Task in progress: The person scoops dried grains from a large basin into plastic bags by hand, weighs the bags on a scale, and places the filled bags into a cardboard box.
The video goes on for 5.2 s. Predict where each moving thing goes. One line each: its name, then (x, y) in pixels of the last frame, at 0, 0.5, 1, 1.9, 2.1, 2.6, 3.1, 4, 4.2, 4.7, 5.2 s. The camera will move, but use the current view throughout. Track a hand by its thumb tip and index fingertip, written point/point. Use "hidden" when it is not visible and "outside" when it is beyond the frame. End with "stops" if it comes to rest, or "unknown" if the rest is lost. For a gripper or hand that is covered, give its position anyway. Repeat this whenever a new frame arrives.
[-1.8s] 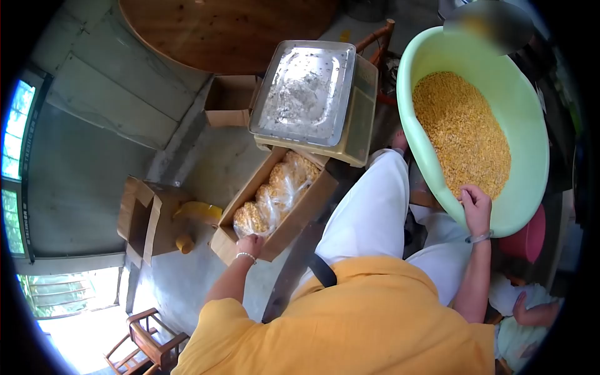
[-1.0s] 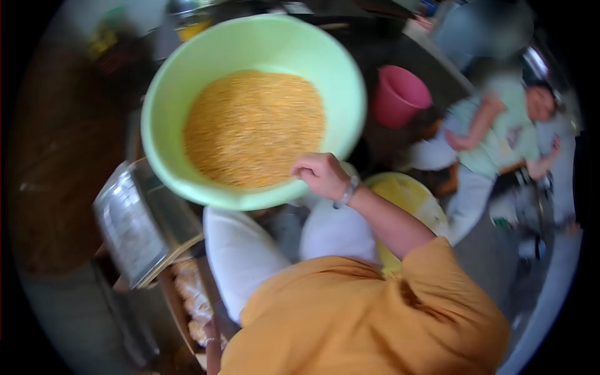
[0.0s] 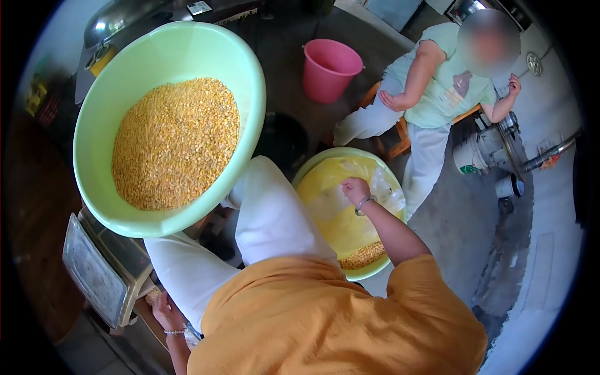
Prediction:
clear plastic bag: (382, 190) (373, 189) (347, 161) (119, 243) (127, 239) (164, 236) (180, 255) (164, 243) (148, 251) (159, 249) (155, 227)
left hand: (167, 296)/(168, 295) (163, 300)/(163, 298) (165, 284)/(164, 279) (134, 226)/(142, 220) (153, 222)/(161, 213) (133, 238)/(123, 230) (188, 239)/(182, 233) (139, 230)/(143, 228) (136, 226)/(145, 226) (160, 251)/(154, 239) (156, 227)/(148, 217)
right hand: (340, 192)/(341, 187) (326, 203)/(327, 201) (365, 170)/(362, 165) (188, 201)/(179, 173) (171, 235)/(153, 225) (200, 218)/(198, 213) (192, 215)/(193, 225) (229, 226)/(235, 227) (184, 210)/(175, 175) (186, 209)/(177, 210) (201, 189)/(193, 179)

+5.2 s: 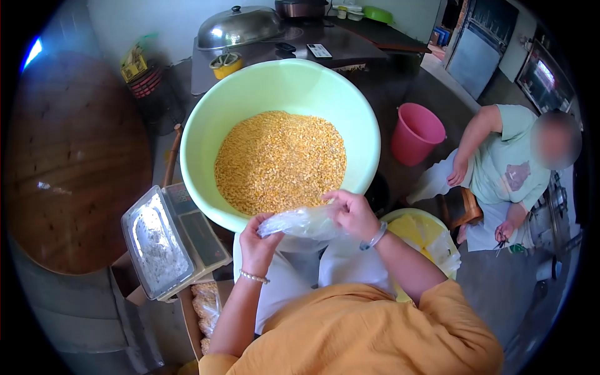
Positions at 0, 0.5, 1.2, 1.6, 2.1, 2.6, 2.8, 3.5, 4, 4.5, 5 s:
clear plastic bag: (302, 225) (309, 172) (276, 186) (256, 186) (267, 183) (278, 190) (274, 189) (285, 193) (289, 198) (293, 197) (280, 199)
left hand: (281, 227)/(273, 217) (270, 179)/(268, 183) (263, 186)/(265, 180) (265, 201)/(266, 184) (260, 192)/(260, 183) (245, 188)/(244, 188) (246, 189)/(246, 190) (257, 192)/(258, 193) (261, 196)/(259, 198) (263, 191)/(261, 191) (255, 186)/(253, 189)
right hand: (331, 209)/(325, 199) (290, 205)/(283, 197) (261, 202)/(259, 196) (272, 178)/(265, 174) (270, 177)/(262, 173) (264, 197)/(257, 194) (283, 148)/(275, 141) (242, 146)/(238, 139) (266, 171)/(260, 167) (280, 153)/(289, 157) (282, 195)/(282, 194)

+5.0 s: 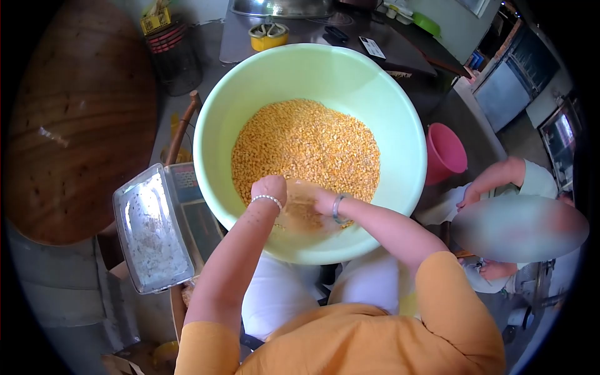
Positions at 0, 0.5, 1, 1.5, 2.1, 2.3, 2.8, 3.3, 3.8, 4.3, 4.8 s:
clear plastic bag: (306, 208) (308, 204) (314, 204) (315, 203) (313, 199) (312, 201) (314, 201) (310, 202) (313, 200) (311, 203) (318, 204)
left hand: (281, 190)/(277, 192) (285, 194)/(281, 195) (304, 189)/(307, 183) (294, 205)/(298, 195) (289, 197)/(285, 191) (294, 197)/(289, 190) (291, 202)/(284, 197) (289, 202)/(287, 196) (289, 207)/(292, 188) (289, 207)/(284, 202) (294, 205)/(287, 198)
right hand: (307, 203)/(307, 201) (303, 198)/(299, 192) (334, 209)/(334, 207) (328, 192)/(326, 192) (321, 162)/(331, 159) (305, 170)/(314, 167) (320, 154)/(322, 160) (322, 193)/(317, 188) (328, 205)/(322, 198) (316, 208)/(316, 209) (358, 174)/(359, 173)

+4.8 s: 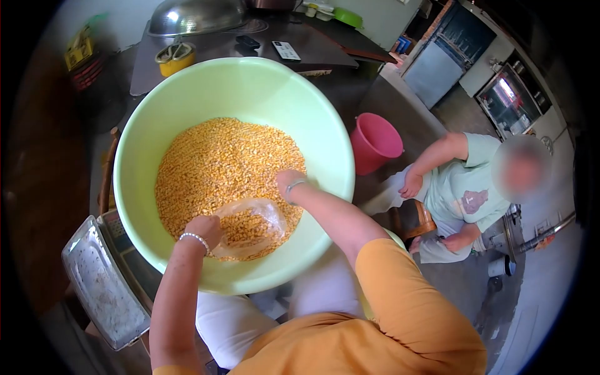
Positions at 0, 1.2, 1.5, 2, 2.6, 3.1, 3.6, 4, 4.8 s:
left hand: (223, 234)/(215, 228) (214, 241)/(209, 235) (216, 236)/(208, 233) (217, 238)/(213, 240) (214, 237)/(210, 238) (218, 232)/(216, 231) (217, 237)/(217, 232) (220, 243)/(221, 233) (214, 237)/(216, 231)
right hand: (284, 187)/(285, 185) (221, 218)/(225, 221) (231, 232)/(226, 231) (234, 216)/(228, 219) (250, 194)/(257, 190) (255, 182)/(258, 184) (236, 211)/(234, 212) (258, 227)/(250, 227) (246, 186)/(241, 182)

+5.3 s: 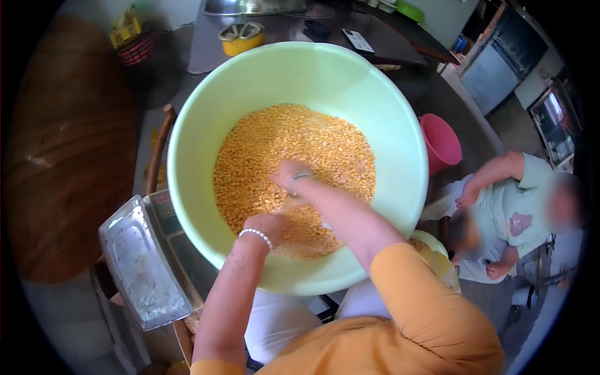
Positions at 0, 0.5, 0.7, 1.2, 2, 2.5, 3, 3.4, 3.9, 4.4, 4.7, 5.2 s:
left hand: (278, 231)/(274, 226) (275, 227)/(271, 220) (273, 221)/(269, 211) (270, 234)/(268, 227) (279, 242)/(281, 218) (277, 243)/(279, 228) (279, 239)/(278, 230) (277, 238)/(278, 234) (279, 229)/(275, 219) (280, 233)/(275, 213) (279, 239)/(278, 216) (284, 247)/(282, 239)
right hand: (274, 178)/(284, 174) (268, 169)/(275, 175) (280, 154)/(284, 166) (285, 217)/(277, 216) (321, 210)/(306, 196) (305, 216)/(298, 216) (247, 205)/(237, 181) (250, 208)/(252, 199) (276, 173)/(282, 178) (298, 212)/(295, 211) (317, 228)/(307, 223) (319, 216)/(307, 216)

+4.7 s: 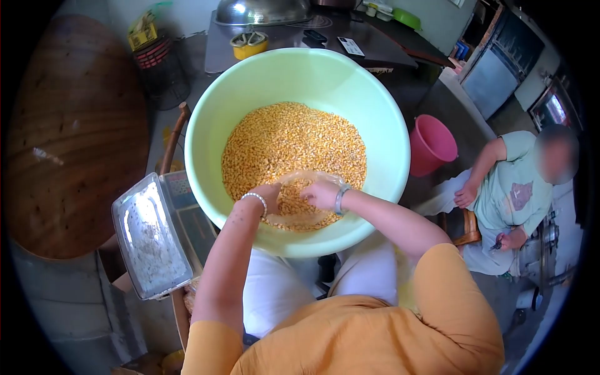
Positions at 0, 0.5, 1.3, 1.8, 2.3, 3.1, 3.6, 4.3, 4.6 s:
clear plastic bag: (302, 199) (309, 201) (303, 205) (302, 199) (305, 202) (310, 197) (308, 207) (314, 197) (307, 202)
left hand: (277, 211)/(277, 192) (280, 216)/(279, 211) (275, 211)/(276, 209) (276, 196)/(276, 183) (277, 194)/(281, 189) (281, 210)/(285, 203) (286, 229)/(279, 222) (287, 225)/(282, 221) (282, 205)/(278, 206)
right hand: (311, 201)/(302, 197) (309, 182)/(300, 183) (270, 174)/(282, 170) (285, 152)/(292, 158) (287, 168)/(289, 175) (313, 215)/(309, 214) (266, 179)/(265, 175) (249, 185)/(252, 185) (273, 161)/(275, 168)

